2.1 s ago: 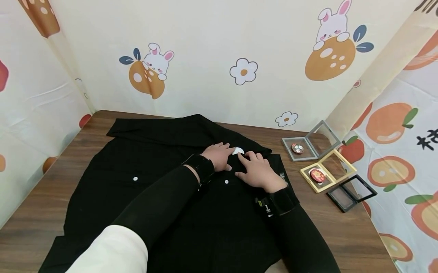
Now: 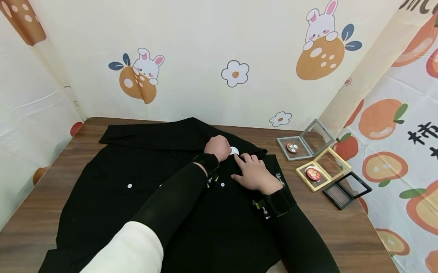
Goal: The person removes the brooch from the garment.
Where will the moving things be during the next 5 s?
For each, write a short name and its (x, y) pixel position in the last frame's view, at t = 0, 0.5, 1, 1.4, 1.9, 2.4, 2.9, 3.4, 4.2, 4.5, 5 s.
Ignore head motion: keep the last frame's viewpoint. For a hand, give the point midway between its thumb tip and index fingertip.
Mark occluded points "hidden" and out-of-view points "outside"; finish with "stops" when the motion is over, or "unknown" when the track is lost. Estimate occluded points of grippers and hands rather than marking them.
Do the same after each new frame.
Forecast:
round badge brooch with white back: (233, 151) (231, 151) (226, 152) (226, 154) (218, 142) (212, 140) (211, 149) (212, 151) (215, 155) stops
left hand: (230, 150) (227, 151) (220, 151) (221, 152) (212, 142) (206, 144) (204, 153) (206, 157) stops
right hand: (232, 165) (232, 166) (232, 166) (232, 170) (226, 167) (216, 150) (212, 151) (213, 153) stops

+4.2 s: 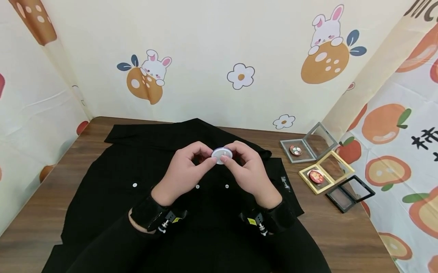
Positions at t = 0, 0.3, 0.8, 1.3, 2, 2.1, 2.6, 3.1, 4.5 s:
round badge brooch with white back: (222, 155) (221, 156) (220, 156) (218, 156) (225, 165) (226, 167) (230, 176) (224, 168) (263, 161)
left hand: (216, 159) (215, 159) (214, 157) (212, 157) (220, 165) (221, 168) (223, 177) (219, 169) (168, 179)
right hand: (221, 156) (221, 156) (219, 156) (218, 157) (224, 164) (224, 166) (225, 178) (221, 168) (261, 164)

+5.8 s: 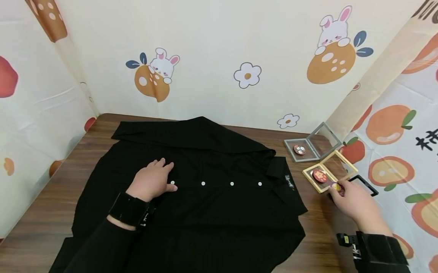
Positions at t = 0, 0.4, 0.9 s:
right hand: (336, 188) (340, 193) (345, 195)

